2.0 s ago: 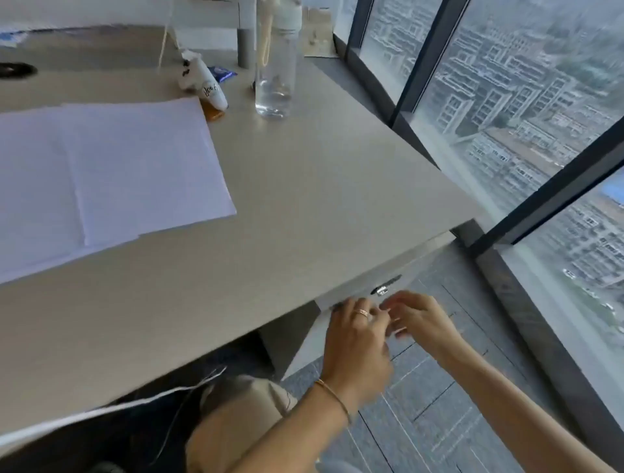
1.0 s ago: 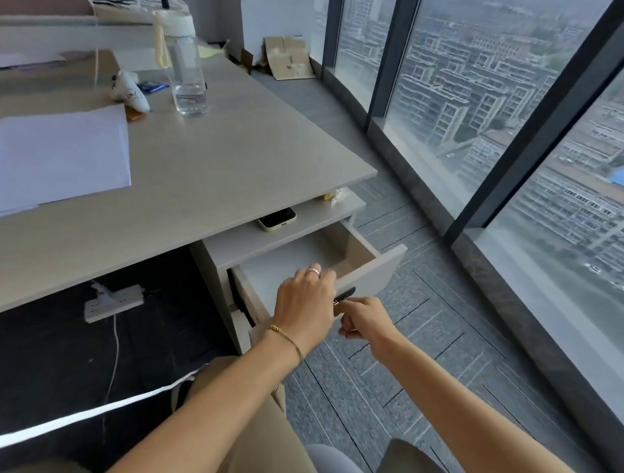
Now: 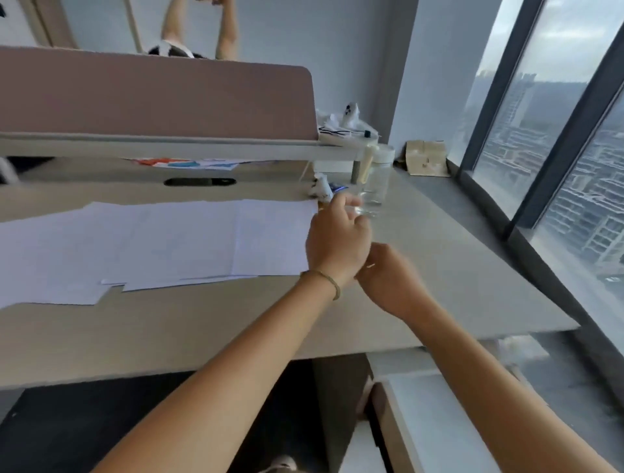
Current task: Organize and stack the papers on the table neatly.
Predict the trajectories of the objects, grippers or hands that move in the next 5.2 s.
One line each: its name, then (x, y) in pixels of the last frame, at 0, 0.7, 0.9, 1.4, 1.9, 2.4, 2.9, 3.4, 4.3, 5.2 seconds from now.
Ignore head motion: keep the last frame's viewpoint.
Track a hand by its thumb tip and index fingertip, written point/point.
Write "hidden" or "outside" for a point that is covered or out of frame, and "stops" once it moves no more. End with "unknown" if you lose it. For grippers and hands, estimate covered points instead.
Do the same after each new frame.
stack of white papers: (175, 244) (125, 234) (142, 236) (135, 238) (117, 233) (109, 212) (113, 213) (121, 231) (152, 237) (170, 251)
left hand: (358, 219)/(364, 205) (206, 233)/(198, 219) (147, 231)/(137, 226) (136, 236)/(127, 226) (147, 234)/(141, 222) (132, 235)/(121, 222) (23, 217)/(44, 213) (113, 223)/(105, 211) (131, 230)/(113, 221) (165, 233)/(166, 222)
right hand: (362, 271)/(354, 272) (255, 235)/(261, 223) (255, 228)/(263, 216) (245, 234)/(255, 213) (232, 217)/(240, 224) (206, 146)/(205, 148) (175, 203)/(186, 204) (194, 224)/(204, 208) (214, 223)/(223, 211) (246, 243)/(235, 225)

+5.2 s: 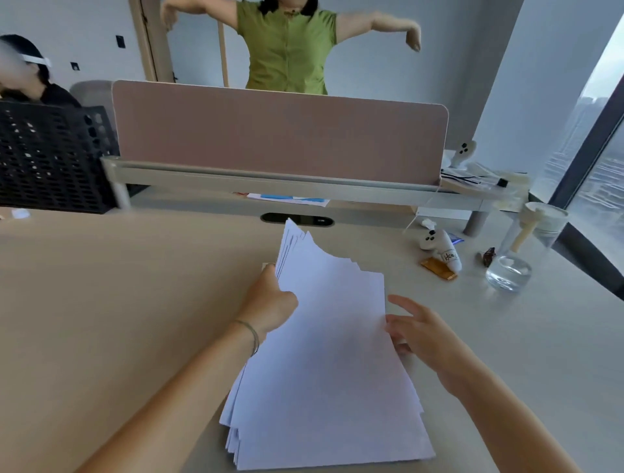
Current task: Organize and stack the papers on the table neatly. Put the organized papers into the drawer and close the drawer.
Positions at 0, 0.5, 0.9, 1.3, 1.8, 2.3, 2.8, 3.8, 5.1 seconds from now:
stack of white papers: (327, 356) (362, 190) (353, 213) (346, 232) (339, 322) (342, 329) (373, 239) outside outside
left hand: (290, 301)/(290, 285) (297, 178)/(292, 140) (294, 189)/(289, 149) (292, 229)/(294, 198) (307, 285)/(298, 282) (300, 279)/(293, 278) (314, 222)/(324, 190) (604, 347)/outside outside
right hand: (390, 332)/(378, 306) (423, 207)/(420, 195) (411, 216)/(409, 197) (389, 249)/(391, 231) (370, 304)/(380, 302) (381, 309)/(387, 307) (429, 260)/(425, 232) outside outside

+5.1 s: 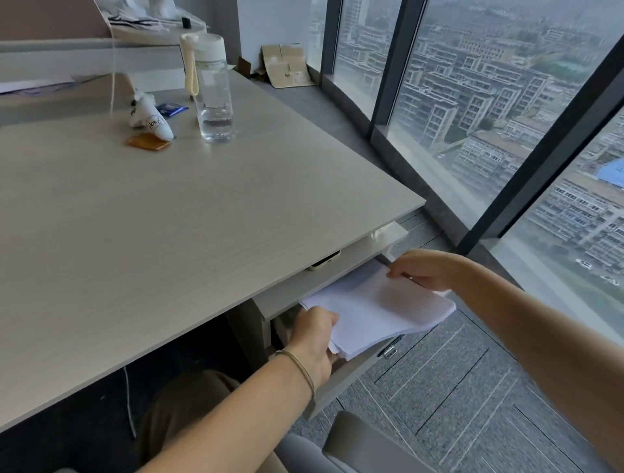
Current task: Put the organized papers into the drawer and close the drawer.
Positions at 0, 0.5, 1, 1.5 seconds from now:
light wooden drawer: (351, 363) (351, 363) (351, 363) (346, 314)
stack of white papers: (375, 307) (357, 300) (331, 310) (331, 310)
left hand: (336, 320)/(342, 315) (317, 310)/(313, 308) (384, 313)/(394, 300) (385, 353)/(380, 330)
right hand: (396, 282)/(395, 282) (400, 278)/(373, 270) (397, 283)/(399, 286) (393, 304)/(391, 311)

